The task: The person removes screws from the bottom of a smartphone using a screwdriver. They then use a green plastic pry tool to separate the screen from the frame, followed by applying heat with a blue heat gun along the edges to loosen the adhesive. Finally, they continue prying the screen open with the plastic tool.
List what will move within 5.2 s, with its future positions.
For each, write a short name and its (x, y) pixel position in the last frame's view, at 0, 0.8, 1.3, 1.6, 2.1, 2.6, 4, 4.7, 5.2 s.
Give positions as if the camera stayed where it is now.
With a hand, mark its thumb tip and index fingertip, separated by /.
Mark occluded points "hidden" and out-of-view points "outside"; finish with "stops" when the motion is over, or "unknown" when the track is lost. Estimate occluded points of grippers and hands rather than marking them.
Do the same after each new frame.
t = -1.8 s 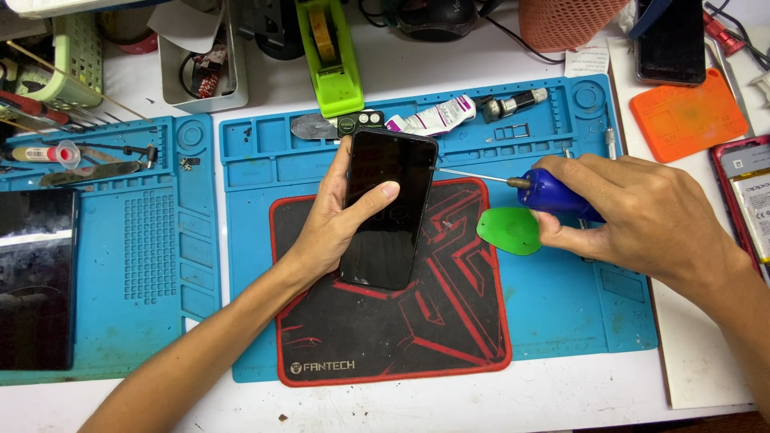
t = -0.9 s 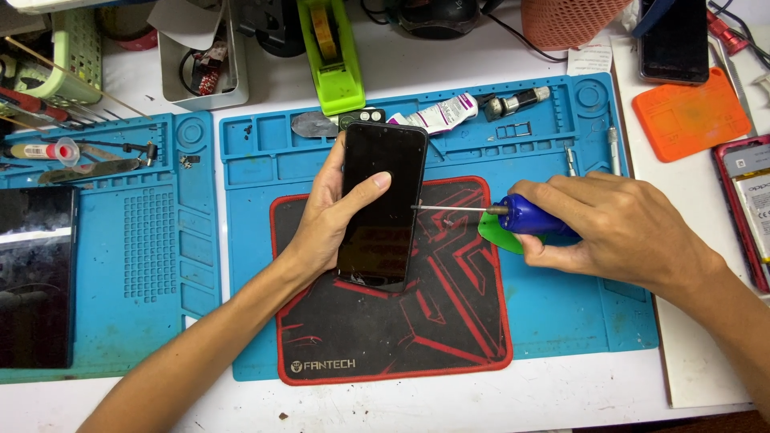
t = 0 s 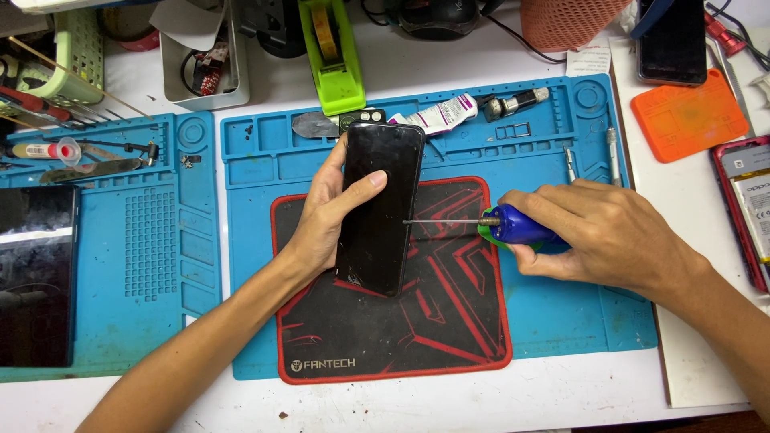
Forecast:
black smartphone: (378, 210) (374, 205) (373, 206) (371, 204) (371, 202) stops
blue electric rotary tool with metal shaft: (529, 226) (519, 239) (517, 235) (511, 243) (518, 239) (520, 246) (511, 254) (508, 259) (507, 261)
left hand: (383, 176)/(384, 129) (379, 173)/(380, 134) (376, 173)/(378, 129) (375, 170)/(379, 131) (375, 169)/(377, 129) (376, 170)/(378, 129) (373, 168)/(376, 131) stops
right hand: (514, 241)/(510, 204) (501, 256)/(496, 214) (499, 250)/(496, 210) (497, 257)/(489, 218) (504, 251)/(497, 214) (508, 262)/(499, 220) (501, 272)/(492, 231) (496, 278)/(489, 236) (495, 286)/(486, 235)

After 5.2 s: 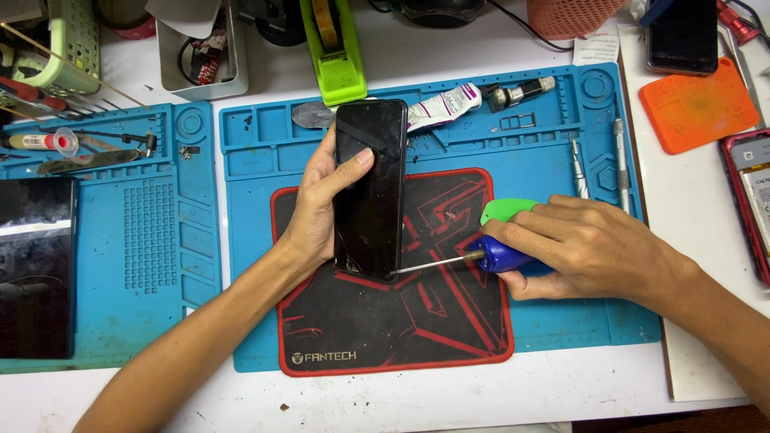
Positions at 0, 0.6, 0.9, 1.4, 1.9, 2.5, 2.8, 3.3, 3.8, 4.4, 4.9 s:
black smartphone: (369, 190) (368, 189) (371, 190) (389, 207) (398, 209) (411, 200) (408, 207) (461, 224) (406, 261) (411, 255) (393, 253)
blue electric rotary tool with metal shaft: (511, 254) (512, 253) (516, 246) (563, 184) (578, 164) (556, 167) (545, 174) (553, 165) (575, 181) stops
green plastic pry tool: (513, 219) (513, 219) (513, 219) (513, 219) (513, 219) (513, 219) (513, 219) (513, 219) (534, 244) (549, 197) (526, 231)
left hand: (371, 157)/(376, 119) (371, 154)/(374, 120) (375, 157)/(375, 121) (394, 181)/(395, 126) (404, 194)/(408, 137) (403, 182)/(412, 126) (402, 205)/(424, 138) (422, 268)/(457, 173) (410, 214)/(422, 196) (439, 220)/(449, 205) (456, 312)/(428, 205)
right hand: (498, 280)/(489, 228) (495, 274)/(489, 231) (504, 266)/(496, 224) (534, 204)/(547, 154) (541, 183)/(553, 123) (529, 183)/(564, 121) (520, 192)/(558, 136) (516, 250)/(531, 171) (519, 255)/(547, 234) (517, 202)/(515, 184) (490, 238)/(484, 222)

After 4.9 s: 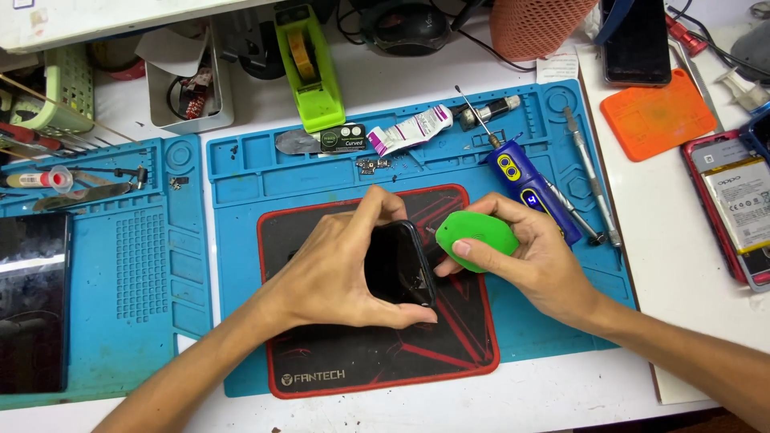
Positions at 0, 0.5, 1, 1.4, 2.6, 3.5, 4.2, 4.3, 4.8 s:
black smartphone: (367, 267) (376, 266) (373, 259) (369, 253) (368, 252) (377, 256) (376, 260) (375, 260) (381, 242)
green plastic pry tool: (478, 239) (488, 225) (481, 228) (484, 229) (475, 227) (470, 213) (472, 215) (480, 221) (492, 227)
left hand: (429, 321)/(399, 220) (453, 302)/(426, 207) (444, 282)/(410, 212) (448, 270)/(404, 203) (445, 259)/(397, 197) (458, 275)/(408, 209) (454, 291)/(411, 217) (454, 289)/(413, 216) (446, 261)/(387, 223)
right hand: (458, 248)/(453, 233) (469, 224)/(464, 218) (457, 232)/(454, 219) (456, 229)/(459, 226) (448, 223)/(455, 233) (442, 210)/(441, 216) (443, 214)/(437, 219) (453, 215)/(449, 224) (467, 233)/(453, 214)

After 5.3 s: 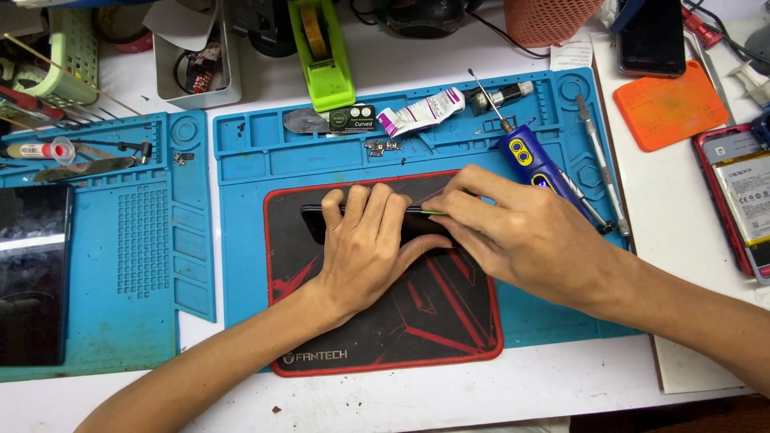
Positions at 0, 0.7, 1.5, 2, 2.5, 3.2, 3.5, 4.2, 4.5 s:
black smartphone: (387, 224) (409, 218) (442, 246) (444, 254) (441, 277) (426, 193) (417, 199) (415, 194) (420, 199)
green plastic pry tool: (448, 213) (481, 196) (442, 198) (446, 157) (458, 221) (468, 224) stops
left hand: (453, 236)/(398, 215) (442, 235)/(397, 180) (453, 263)/(382, 173) (457, 283)/(401, 186) (447, 303)/(407, 227) (424, 229)/(362, 126) (413, 230)/(375, 127) (420, 227)/(373, 102) (419, 227)/(378, 105)
right hand: (440, 224)/(426, 205) (459, 201)/(464, 196) (420, 202)/(425, 208) (409, 169)/(410, 148) (450, 214)/(429, 195) (453, 278)/(428, 178) (436, 289)/(422, 183) (450, 281)/(425, 180) (455, 279)/(428, 187)

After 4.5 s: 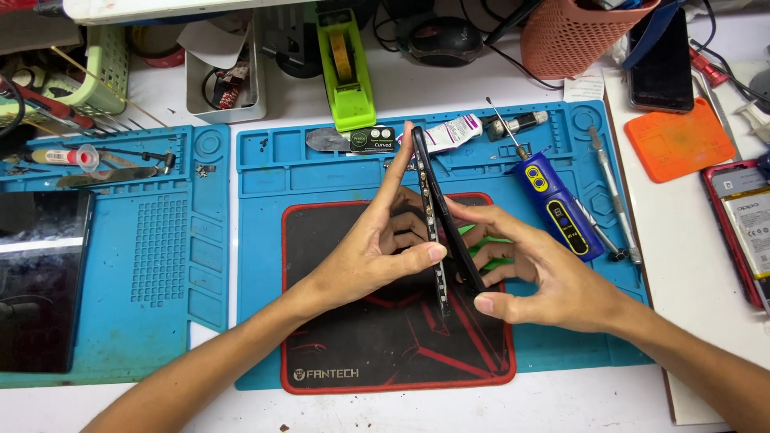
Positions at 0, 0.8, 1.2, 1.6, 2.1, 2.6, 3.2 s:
black smartphone: (442, 221) (420, 234) (417, 253) (420, 271) (421, 275) (419, 277) (413, 252)
green plastic pry tool: (490, 253) (495, 254) (529, 206) (518, 219) (507, 223) (496, 215) (493, 232)
left hand: (442, 249)/(404, 130) (455, 266)/(407, 187) (418, 228)/(425, 180) (373, 188)/(469, 228) (377, 196)/(472, 240) (381, 201)/(467, 242) (423, 204)/(446, 213)
right hand: (474, 301)/(448, 209) (472, 259)/(486, 256) (503, 200)/(500, 194) (490, 209)/(488, 197) (474, 213)/(483, 221) (465, 204)/(455, 206) (466, 236)/(465, 211)

